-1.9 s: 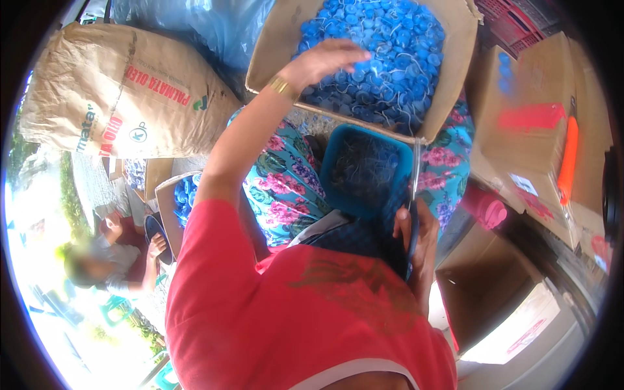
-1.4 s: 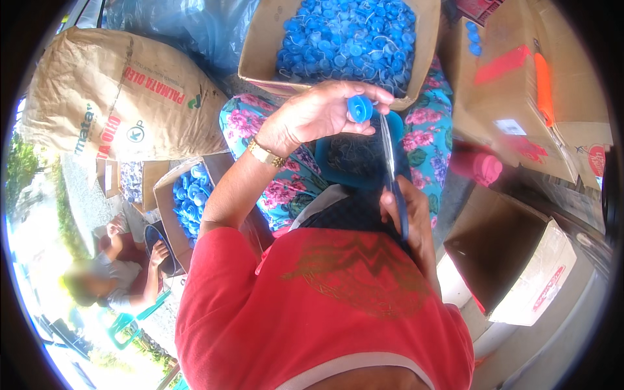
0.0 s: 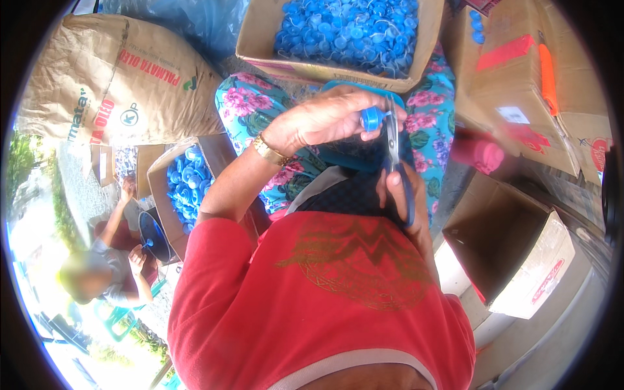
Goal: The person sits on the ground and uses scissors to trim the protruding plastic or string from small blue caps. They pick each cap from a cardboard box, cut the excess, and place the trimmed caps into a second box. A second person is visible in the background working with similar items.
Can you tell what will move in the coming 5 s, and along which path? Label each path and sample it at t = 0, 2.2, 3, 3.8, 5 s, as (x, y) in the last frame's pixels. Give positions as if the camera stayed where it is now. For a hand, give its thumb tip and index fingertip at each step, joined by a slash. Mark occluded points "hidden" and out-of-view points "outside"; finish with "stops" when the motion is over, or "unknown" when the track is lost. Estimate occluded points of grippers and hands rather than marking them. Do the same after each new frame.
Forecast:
blue-handled scissors: (395, 159) (413, 143) (407, 159) (405, 149) (414, 143)
small blue plastic cap: hidden (335, 46) (378, 104) (374, 124) hidden
left hand: (380, 95)/(402, 114) (319, 34)/(324, 42) (387, 92)/(417, 89) (389, 122)/(408, 120) (317, 61)/(316, 59)
right hand: (390, 168)/(388, 187) (405, 146)/(401, 162) (391, 174)/(404, 180) (396, 166)/(397, 184) (417, 155)/(401, 173)

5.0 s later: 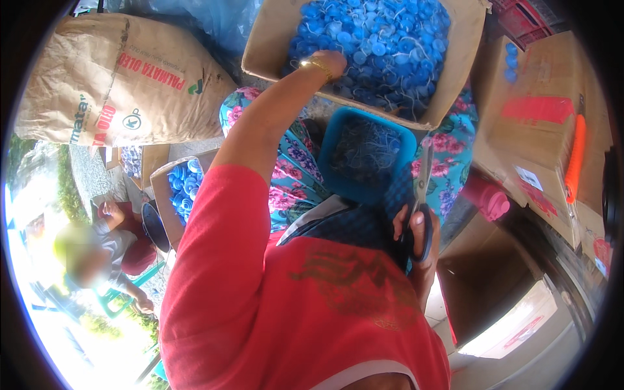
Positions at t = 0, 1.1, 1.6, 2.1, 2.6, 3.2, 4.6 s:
blue-handled scissors: (421, 193) (465, 136) (481, 157) (409, 216) (408, 217) (401, 219) (413, 194)
small blue plastic cap: hidden (394, 151) (388, 187) (381, 173) (386, 193) (371, 186) hidden
left hand: (337, 70)/(336, 66) (428, 139)/(403, 133) (404, 190)/(416, 183) (397, 154)/(428, 157) (410, 179)/(436, 184) (390, 169)/(402, 157) (363, 79)/(367, 68)
right hand: (420, 212)/(403, 217) (414, 145)/(419, 141) (437, 158)/(445, 157) (391, 232)/(400, 230) (394, 240)/(391, 229) (395, 238)/(387, 236) (407, 204)/(399, 213)

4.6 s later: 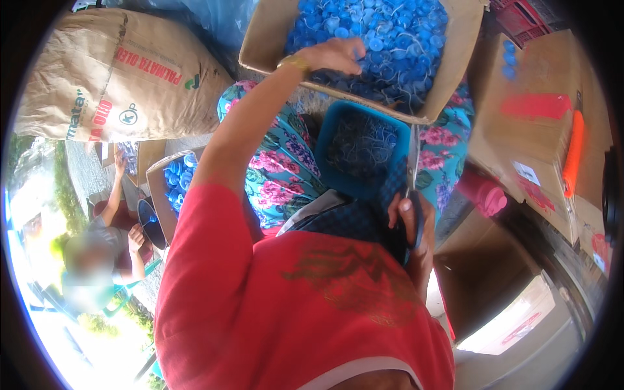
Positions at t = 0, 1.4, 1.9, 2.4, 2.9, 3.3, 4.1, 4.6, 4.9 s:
blue-handled scissors: (410, 189) (402, 205) (417, 205) (424, 190) (434, 186) (435, 178) (431, 185) (414, 188) (409, 195)
small blue plastic cap: hidden (384, 168) (366, 194) hidden hidden hidden hidden hidden hidden
small blue plastic cap: hidden hidden hidden hidden hidden hidden (377, 64) (422, 120) (420, 135)
left hand: (359, 75)/(362, 64) (392, 153)/(425, 154) (387, 196)/(399, 181) (203, 186)/(198, 175) (338, 58)/(338, 56) (341, 62)/(343, 58) (378, 61)/(370, 59) (415, 119)/(437, 103) (416, 147)/(435, 119)
right hand: (405, 199)/(396, 208) (386, 223)/(388, 222) (420, 228)/(395, 228) (427, 205)/(401, 209) (438, 200)/(410, 208) (436, 192)/(410, 202) (424, 202)/(406, 210) (391, 200)/(415, 205) (385, 211)/(415, 217)

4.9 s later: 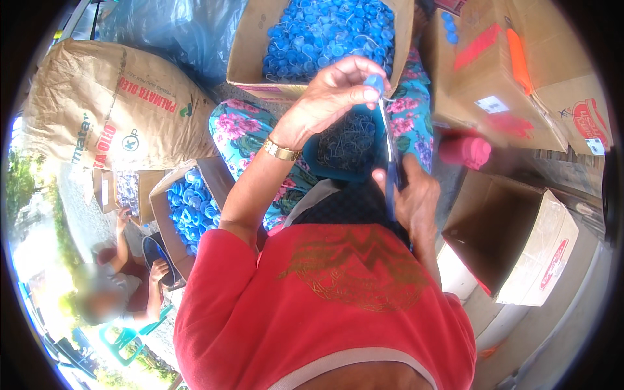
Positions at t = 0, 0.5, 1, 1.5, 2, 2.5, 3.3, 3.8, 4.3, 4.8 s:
blue-handled scissors: (390, 153) (391, 150) (388, 153) (384, 153) (383, 155) (380, 160) (392, 164) (407, 149) (412, 144) (403, 157)
small blue plastic cap: (374, 86) (378, 97) (372, 102) (366, 106) (361, 112) (361, 116) (363, 114) (369, 151) (379, 151) (367, 161)
left hand: (372, 92)/(383, 73) (381, 107)/(387, 84) (373, 110)/(383, 89) (360, 108)/(376, 95) (356, 101)/(375, 102) (357, 105)/(373, 105) (362, 118)/(376, 96) (366, 155)/(377, 144) (367, 151)/(368, 132) (361, 143)/(379, 144)
right hand: (372, 173)/(403, 175) (370, 170)/(400, 172) (363, 172)/(400, 174) (363, 178)/(399, 176) (362, 178)/(399, 176) (362, 176)/(395, 179) (369, 176)/(387, 181) (374, 165)/(382, 160) (381, 155)/(393, 151) (373, 169)/(386, 162)

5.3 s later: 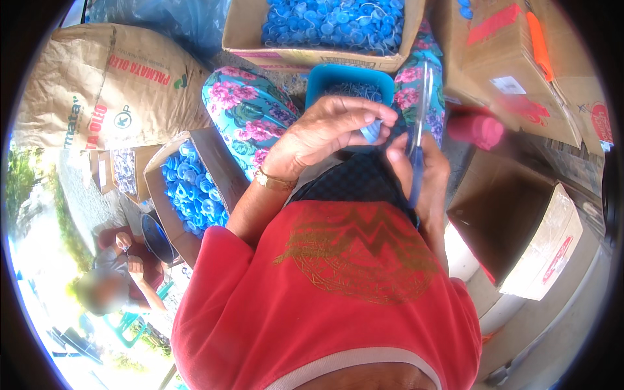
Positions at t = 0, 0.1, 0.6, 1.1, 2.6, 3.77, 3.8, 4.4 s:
blue-handled scissors: (417, 139) (420, 148) (397, 166) (397, 155) (401, 167) (413, 160) (413, 160) (416, 154)
small blue plastic cap: (371, 130) (366, 124) (357, 124) (364, 124) (351, 123) (365, 97) (366, 96) (356, 101)
left hand: (371, 113)/(390, 115) (365, 106)/(386, 106) (354, 106)/(384, 100) (361, 108)/(389, 106) (353, 109)/(377, 107) (351, 80)/(378, 81) (352, 80)/(378, 81) (357, 96)/(374, 80)
right hand: (387, 150)/(399, 145) (392, 161)/(401, 159) (382, 187)/(395, 189) (386, 175)/(392, 187) (394, 188)/(401, 191) (405, 179)/(403, 185) (405, 179)/(402, 185) (403, 168)/(404, 177)

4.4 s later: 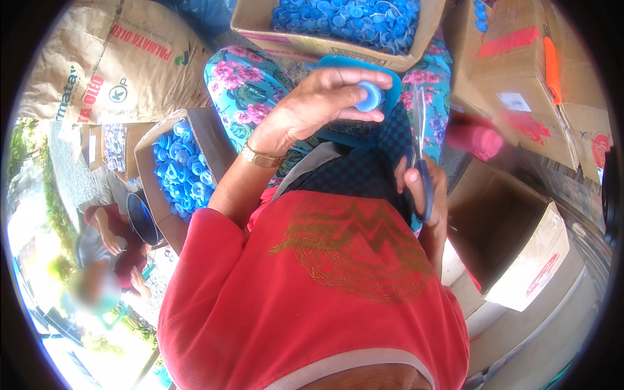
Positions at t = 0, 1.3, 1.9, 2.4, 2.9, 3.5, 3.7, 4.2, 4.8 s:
blue-handled scissors: (419, 156) (436, 145) (429, 134) (427, 132) (442, 136) (447, 143) (443, 142) (438, 141) (485, 143)
small blue plastic cap: (367, 96) hidden hidden hidden hidden hidden (461, 10) hidden hidden
left hand: (370, 91)/(387, 78) (472, 58)/(477, 37) (352, 15)/(352, 10) (428, 1)/outside (443, 49)/(441, 50) (443, 33)/(440, 23) (463, 14)/(458, 5) (467, 10)/outside outside
right hand: (406, 169)/(404, 178) (426, 153)/(418, 164) (415, 141)/(413, 153) (414, 135)/(413, 148) (433, 138)/(425, 154) (435, 143)/(430, 156) (433, 143)/(427, 156) (421, 142)/(423, 150) (449, 140)/(468, 129)

